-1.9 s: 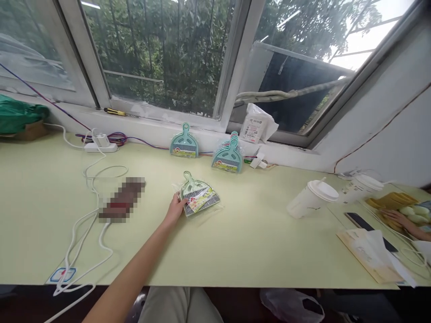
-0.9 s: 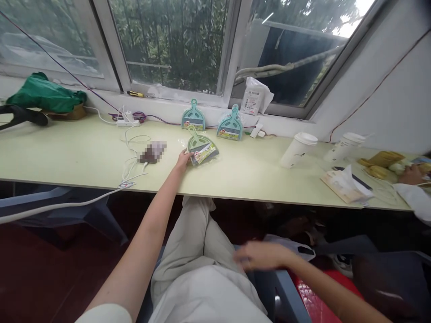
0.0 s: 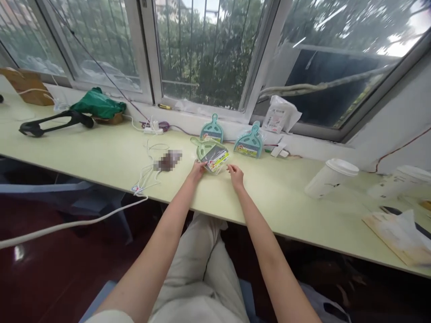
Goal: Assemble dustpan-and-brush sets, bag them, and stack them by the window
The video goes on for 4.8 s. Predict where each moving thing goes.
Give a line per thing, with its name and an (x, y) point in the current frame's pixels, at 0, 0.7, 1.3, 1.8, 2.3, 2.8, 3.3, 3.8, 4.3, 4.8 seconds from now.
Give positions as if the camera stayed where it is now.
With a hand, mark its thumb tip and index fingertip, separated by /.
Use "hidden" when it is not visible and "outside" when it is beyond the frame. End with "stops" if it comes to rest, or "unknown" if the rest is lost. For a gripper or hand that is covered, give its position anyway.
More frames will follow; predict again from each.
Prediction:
green dustpan: (213, 155) (218, 167) (231, 162) (242, 161) (240, 160) (224, 160) (238, 153) (239, 158) (234, 158) (214, 161)
green brush with gray bristles: (211, 153) (216, 164) (229, 160) (241, 159) (240, 158) (224, 160) (240, 154) (237, 165) (235, 165) (241, 173)
colorful label card: (218, 161) (222, 174) (234, 167) (244, 166) (242, 166) (250, 163) (295, 182) stops
clear plastic bag: (213, 157) (216, 168) (223, 161) (199, 149) (177, 139) stops
left hand: (208, 163)/(202, 156) (210, 173)/(206, 161) (217, 155)/(219, 158) unknown
right hand: (228, 165)/(226, 166) (226, 176)/(228, 177) (235, 164)/(240, 162) (244, 166)/(249, 168) (241, 165)/(246, 165) (254, 163)/(246, 169) (240, 161)/(243, 156) (241, 159)/(241, 161) (241, 158)/(241, 162) (247, 165)/(249, 168)

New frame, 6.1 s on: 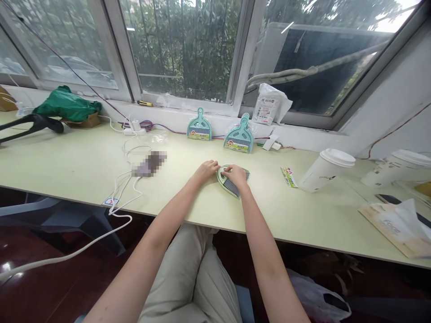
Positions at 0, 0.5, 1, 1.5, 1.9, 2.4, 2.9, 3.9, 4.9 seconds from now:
green dustpan: (228, 180) (228, 176) (213, 157) (206, 153) (211, 159) (213, 158) (218, 159) (225, 157) (219, 170)
green brush with gray bristles: (231, 181) (228, 177) (215, 157) (208, 153) (212, 159) (213, 157) (218, 156) (224, 155) (217, 168)
colorful label card: (289, 178) (289, 178) (292, 176) (248, 168) (241, 167) (218, 159) (223, 162) (228, 159) (223, 168)
clear plastic bag: (159, 138) (159, 138) (159, 138) (159, 138) (159, 138) (159, 138) (159, 138) (181, 146) (185, 160)
left hand: (215, 171)/(220, 170) (214, 161)/(216, 151) (211, 160)/(206, 155) (205, 159)/(201, 152) (209, 163)/(207, 155) (212, 159)/(210, 156) (217, 166)/(215, 155) (190, 158)/(191, 157) (189, 163)/(191, 165)
right hand: (223, 172)/(225, 172) (227, 166)/(230, 164) (269, 169)/(276, 165) (239, 170)/(237, 168) (240, 169)/(242, 168) (212, 166)/(214, 160) (224, 163)/(227, 160) (230, 163)/(234, 160) (227, 169)/(229, 165)

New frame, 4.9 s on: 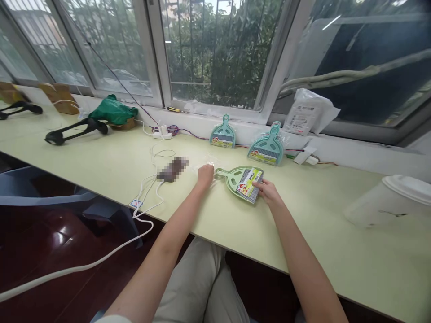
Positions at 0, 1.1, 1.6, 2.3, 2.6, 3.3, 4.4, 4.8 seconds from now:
green dustpan: (242, 182) (243, 175) (244, 176) (250, 166) (253, 165) (253, 163) (241, 167) (244, 170)
green brush with gray bristles: (241, 180) (242, 173) (243, 174) (248, 164) (252, 162) (252, 161) (239, 166) (243, 168)
colorful label card: (249, 183) (250, 177) (250, 178) (254, 172) (257, 172) (257, 171) (242, 173) (244, 176)
clear plastic bag: (207, 168) (217, 159) (214, 156) (226, 153) (241, 160) (249, 164) (238, 168) (242, 170)
left hand: (212, 171)/(213, 173) (223, 167)/(225, 166) (220, 163)/(222, 163) (224, 158)/(221, 154) (245, 171)/(248, 170) (248, 175)/(249, 170) (232, 175)/(236, 173) (234, 174)/(240, 170)
right hand: (252, 183)/(255, 178) (251, 177)/(255, 174) (251, 179)/(253, 176) (254, 175)/(257, 172) (257, 174)/(260, 171) (256, 174)/(262, 169) (261, 176)/(259, 177) (256, 181)/(266, 173)

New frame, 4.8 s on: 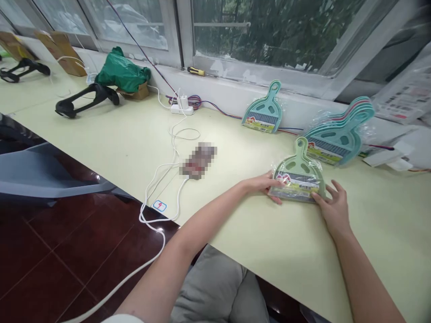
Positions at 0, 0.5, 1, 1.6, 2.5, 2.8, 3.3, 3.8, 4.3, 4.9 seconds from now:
green dustpan: (298, 176) (315, 177) (319, 173) (327, 138) (330, 141) stops
green brush with gray bristles: (298, 174) (317, 177) (321, 172) (328, 138) (331, 140) stops
colorful label card: (296, 183) (300, 182) (306, 177) (319, 148) (325, 151) stops
clear plastic bag: (296, 178) (313, 177) (317, 173) (327, 140) (329, 144) stops
light blue dustpan: (264, 112) (264, 112) (264, 112) (264, 112) (264, 112) (262, 110) (260, 112) (267, 108) (284, 165) (298, 170)
light blue brush: (264, 111) (264, 111) (264, 111) (264, 111) (264, 111) (262, 109) (261, 111) (268, 107) (285, 164) (298, 167)
colorful label card: (260, 125) (260, 125) (260, 125) (260, 125) (260, 125) (257, 121) (258, 122) (265, 122) (286, 181) (305, 186)
clear plastic bag: (264, 114) (264, 114) (264, 114) (264, 114) (264, 114) (262, 112) (260, 113) (271, 110) (288, 169) (302, 175)
left hand: (289, 186)/(292, 176) (278, 173)/(279, 173) (285, 170)/(284, 169) (302, 145)/(303, 133) (288, 133)/(284, 121) (249, 124)/(246, 115) (252, 116)/(247, 113) (260, 107)/(251, 106) (281, 172)/(271, 160) (289, 174)/(284, 168)
right hand: (312, 193)/(327, 182) (310, 190)/(331, 189) (317, 187)/(340, 189) (340, 157)/(356, 154) (353, 157)/(366, 147) (279, 169)/(271, 162) (275, 170)/(262, 162) (279, 168)/(268, 162) (301, 191)/(291, 186) (311, 187)/(317, 187)

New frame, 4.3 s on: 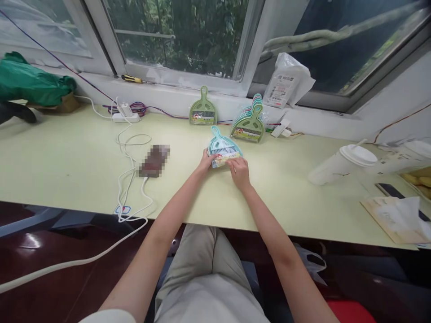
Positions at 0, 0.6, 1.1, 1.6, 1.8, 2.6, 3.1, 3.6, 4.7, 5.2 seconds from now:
light blue dustpan: (223, 150) (232, 151) (228, 155) (222, 161) (229, 157) (225, 157) (240, 156) (235, 163) (208, 162) (220, 167)
light blue brush: (223, 149) (231, 149) (228, 153) (222, 160) (228, 156) (226, 158) (232, 160) (236, 165) (241, 167) (225, 168)
colorful label card: (225, 161) (236, 160) (234, 161) (230, 165) (238, 161) (268, 155) (266, 165) stops
clear plastic bag: (224, 152) (232, 153) (227, 155) (220, 150) (204, 143) (175, 134) stops
left hand: (219, 154)/(213, 148) (222, 154)/(221, 151) (211, 146)/(212, 147) (215, 140)/(211, 136) (199, 128)/(197, 127) (216, 149)/(217, 149) (229, 153)/(231, 148) (234, 153)/(237, 147) (198, 150)/(196, 150) (210, 159)/(207, 163)
right hand: (231, 163)/(227, 162) (239, 160)/(244, 159) (237, 161)/(239, 156) (234, 163)/(235, 157) (240, 161)/(242, 156) (269, 157)/(261, 161) (237, 155)/(237, 153) (244, 152)/(242, 156) (240, 154)/(244, 152) (225, 155)/(227, 153)

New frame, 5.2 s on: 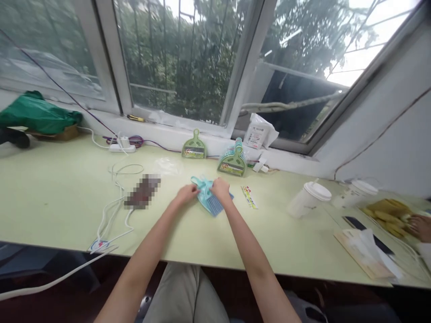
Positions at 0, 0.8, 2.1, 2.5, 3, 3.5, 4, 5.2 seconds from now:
light blue dustpan: (208, 196) (213, 191) (189, 175) (189, 175) (206, 182) stops
light blue brush: (213, 197) (213, 189) (190, 176) (189, 176) (205, 184) (207, 185) (207, 184) (209, 180)
colorful label card: (249, 196) (249, 196) (218, 196) (217, 194) (214, 187) stops
left hand: (199, 189)/(196, 193) (201, 191)/(206, 190) (180, 171)/(179, 170) (185, 178)/(184, 174) (205, 184)/(204, 180) (206, 185)/(205, 180) (208, 188)/(208, 179) (206, 187)/(205, 181)
right hand: (212, 186)/(215, 184) (210, 190)/(209, 189) (215, 194)/(215, 190) (220, 189)/(219, 186) (212, 187)/(215, 179) (210, 187)/(213, 179) (210, 189)/(211, 184) (222, 186)/(232, 181)

